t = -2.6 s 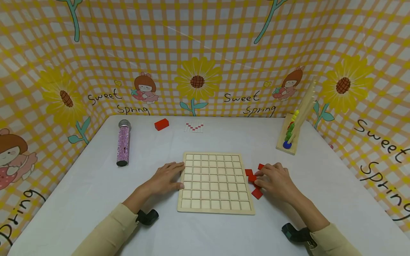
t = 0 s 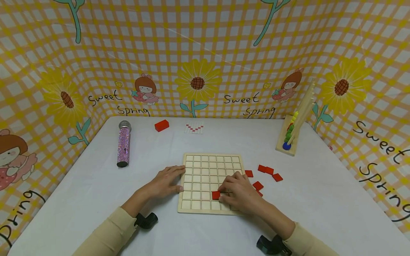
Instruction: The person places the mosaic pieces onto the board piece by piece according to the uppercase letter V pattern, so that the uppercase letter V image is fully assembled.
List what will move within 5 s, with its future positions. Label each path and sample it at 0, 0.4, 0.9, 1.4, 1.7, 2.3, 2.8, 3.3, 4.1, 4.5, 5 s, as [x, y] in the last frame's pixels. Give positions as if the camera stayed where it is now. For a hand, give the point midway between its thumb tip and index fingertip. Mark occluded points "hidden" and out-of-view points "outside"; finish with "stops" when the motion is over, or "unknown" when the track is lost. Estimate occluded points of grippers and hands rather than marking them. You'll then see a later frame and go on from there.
right hand: [229, 194] [229, 195] [228, 195] [234, 192] [242, 190] [257, 187] [265, 185] [269, 184] stops

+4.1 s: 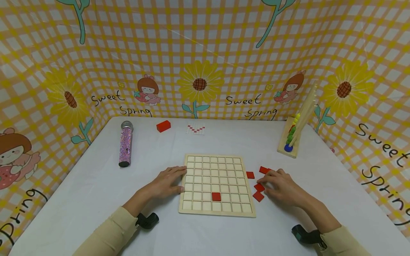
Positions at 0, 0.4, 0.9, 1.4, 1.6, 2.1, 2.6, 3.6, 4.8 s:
red square mosaic tile: [259, 188] [259, 187] [259, 187] [255, 186] [251, 188] [241, 189] [230, 189] [213, 187] [207, 187]
right hand: [271, 186] [271, 187] [271, 186] [267, 186] [264, 187] [254, 188] [243, 189] [227, 187] [220, 187]

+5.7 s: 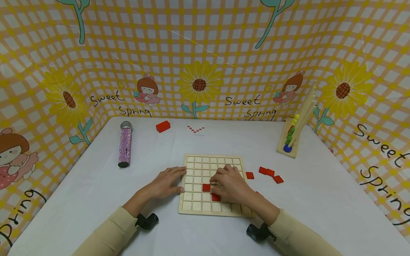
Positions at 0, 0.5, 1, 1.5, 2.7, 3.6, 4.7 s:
right hand: [222, 186] [232, 182] [245, 178] [251, 176] [261, 174] [262, 174] [259, 172]

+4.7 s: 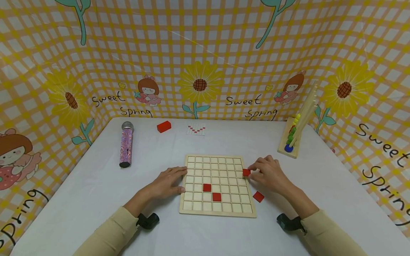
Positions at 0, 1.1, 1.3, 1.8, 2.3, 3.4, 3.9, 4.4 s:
red square mosaic tile: [247, 173] [220, 178] [217, 178] [209, 178] [202, 178] [198, 180] stops
right hand: [260, 172] [234, 177] [230, 178] [221, 178] [215, 178] [211, 179] [211, 179] [216, 177]

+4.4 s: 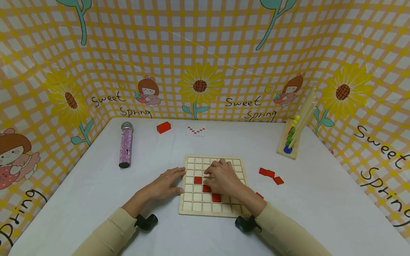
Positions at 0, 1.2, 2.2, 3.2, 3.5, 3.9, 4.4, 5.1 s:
right hand: [215, 177] [243, 184] [259, 193] [269, 199] [271, 199] [273, 199] [272, 199] [265, 195]

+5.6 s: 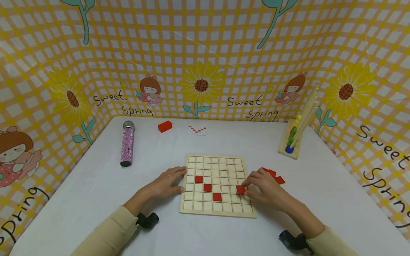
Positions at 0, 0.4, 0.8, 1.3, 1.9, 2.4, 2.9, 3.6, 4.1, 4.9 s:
red square mosaic tile: [241, 190] [230, 186] [219, 180] [209, 175] [199, 172] [195, 170] [192, 171] stops
right hand: [254, 189] [243, 185] [232, 180] [222, 176] [213, 172] [208, 170] [205, 170] stops

